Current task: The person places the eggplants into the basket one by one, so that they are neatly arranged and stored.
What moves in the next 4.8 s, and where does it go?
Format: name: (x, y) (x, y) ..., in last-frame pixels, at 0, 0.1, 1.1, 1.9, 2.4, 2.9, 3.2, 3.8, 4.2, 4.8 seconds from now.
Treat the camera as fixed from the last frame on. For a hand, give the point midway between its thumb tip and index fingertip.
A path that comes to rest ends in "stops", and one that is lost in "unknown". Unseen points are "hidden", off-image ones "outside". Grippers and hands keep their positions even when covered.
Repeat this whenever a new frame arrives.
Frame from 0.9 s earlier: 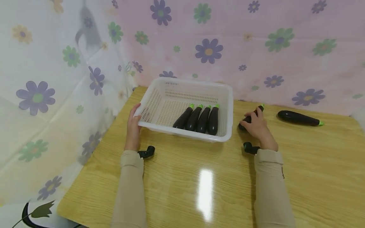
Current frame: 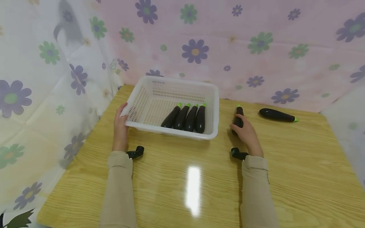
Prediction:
dark purple eggplant with green stem: (238, 120) (237, 119) (239, 113) (237, 111) (238, 106) (242, 102) (238, 98) (227, 99) (215, 101) (198, 103)
right hand: (238, 118) (240, 117) (245, 114) (247, 112) (251, 108) (253, 104) (250, 102) (235, 102) (225, 103) (205, 103)

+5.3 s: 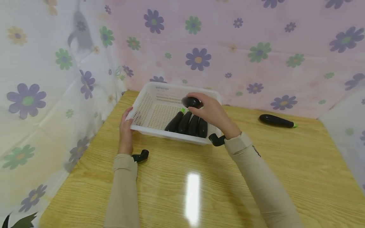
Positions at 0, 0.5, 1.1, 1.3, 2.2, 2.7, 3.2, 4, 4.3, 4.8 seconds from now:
dark purple eggplant with green stem: (192, 102) (178, 102) (163, 121) stops
right hand: (191, 103) (175, 105) (161, 125) (160, 128) (161, 130) (164, 122) (167, 120) (193, 113) (207, 109) (225, 110)

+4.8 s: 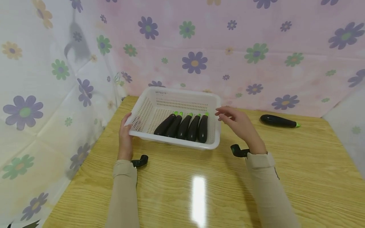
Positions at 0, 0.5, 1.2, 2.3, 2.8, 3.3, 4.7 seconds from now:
dark purple eggplant with green stem: (279, 121) (279, 121) (279, 121) (279, 121) (278, 121) (278, 122) (266, 126)
right hand: (221, 113) (232, 112) (255, 112) (282, 117) (275, 117) (275, 119) (268, 125)

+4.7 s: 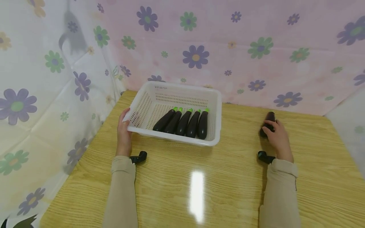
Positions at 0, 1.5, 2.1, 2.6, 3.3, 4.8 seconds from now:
dark purple eggplant with green stem: (268, 124) (247, 117) (245, 110) (238, 107) (229, 105) (166, 116)
right hand: (269, 123) (257, 120) (255, 111) (252, 106) (238, 106) (174, 111)

